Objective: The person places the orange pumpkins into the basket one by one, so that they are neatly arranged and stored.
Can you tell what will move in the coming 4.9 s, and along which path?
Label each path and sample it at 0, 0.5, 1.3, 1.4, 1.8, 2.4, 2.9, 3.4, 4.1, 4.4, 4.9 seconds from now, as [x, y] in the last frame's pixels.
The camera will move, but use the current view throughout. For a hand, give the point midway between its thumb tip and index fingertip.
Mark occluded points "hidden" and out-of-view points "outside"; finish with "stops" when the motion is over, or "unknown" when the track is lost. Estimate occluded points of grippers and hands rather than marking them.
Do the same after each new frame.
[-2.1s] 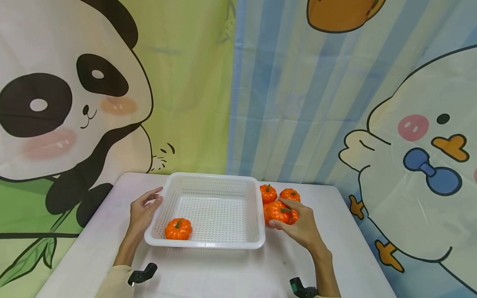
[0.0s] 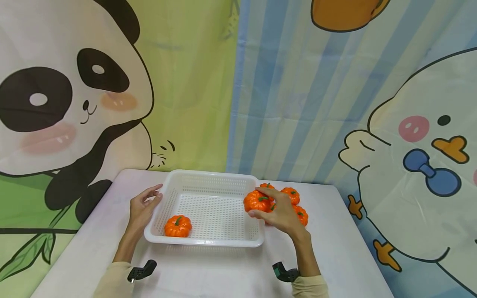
small orange pumpkin: [257, 203] [250, 202] [244, 202] [243, 202] [240, 202] [235, 201] [229, 198] [220, 197] [209, 196] [207, 198] [202, 198]
right hand: [250, 201] [242, 201] [237, 202] [236, 202] [233, 202] [227, 202] [221, 199] [211, 199] [202, 198] [199, 199] [194, 198]

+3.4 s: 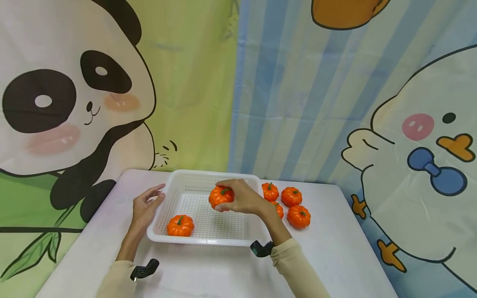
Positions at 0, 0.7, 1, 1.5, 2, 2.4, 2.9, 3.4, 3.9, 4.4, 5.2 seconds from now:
small orange pumpkin: [221, 197] [211, 196] [209, 197] [204, 197] [197, 199] [194, 201] [192, 202] stops
right hand: [213, 198] [203, 197] [201, 199] [196, 198] [189, 201] [187, 201] [184, 203] [184, 205] [182, 207] [185, 201] [210, 189]

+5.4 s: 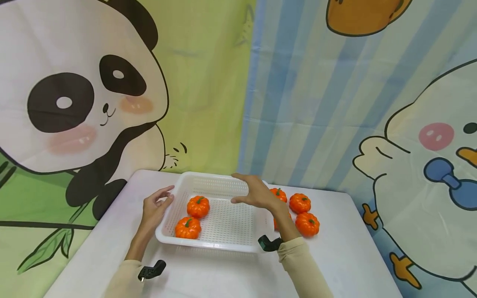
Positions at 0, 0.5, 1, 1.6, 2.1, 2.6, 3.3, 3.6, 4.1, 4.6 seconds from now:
right hand: [229, 190] [255, 189] [279, 194] [297, 204] [305, 212] [305, 218] stops

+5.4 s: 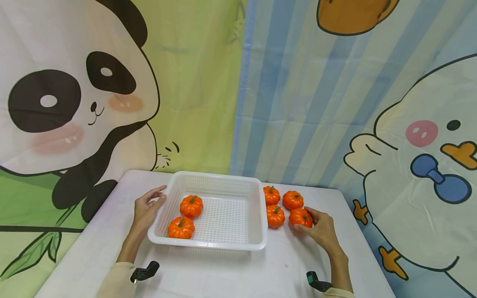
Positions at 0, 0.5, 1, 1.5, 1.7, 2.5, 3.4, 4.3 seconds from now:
small orange pumpkin: [301, 219] [300, 218] [300, 217] [300, 216] [300, 215] [300, 212] [299, 210] [298, 208]

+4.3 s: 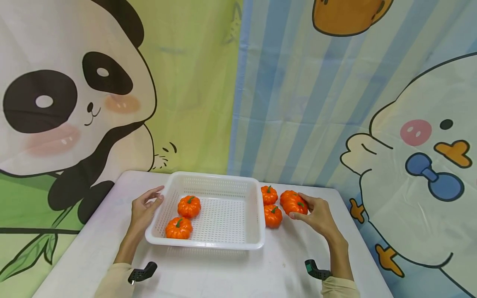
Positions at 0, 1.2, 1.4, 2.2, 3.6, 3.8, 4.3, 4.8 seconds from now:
small orange pumpkin: [295, 207] [287, 201] [286, 201] [279, 198] [252, 198] [247, 198] [240, 200] [236, 203]
right hand: [292, 205] [284, 200] [283, 199] [276, 196] [248, 197] [242, 199] [235, 200] [230, 202]

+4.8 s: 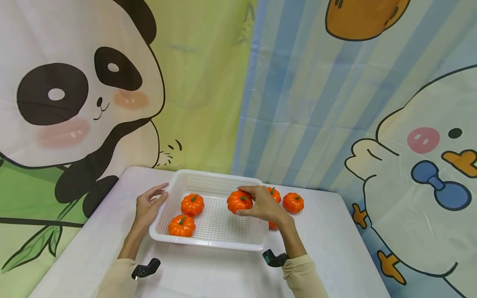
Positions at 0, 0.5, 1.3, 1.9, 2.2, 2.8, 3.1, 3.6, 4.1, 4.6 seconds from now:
small orange pumpkin: [240, 203] [227, 210] [211, 224] [206, 228] stops
right hand: [235, 202] [221, 211] [205, 226] [201, 231] [201, 231] [203, 230] [204, 231] [204, 229] [213, 220] [231, 208]

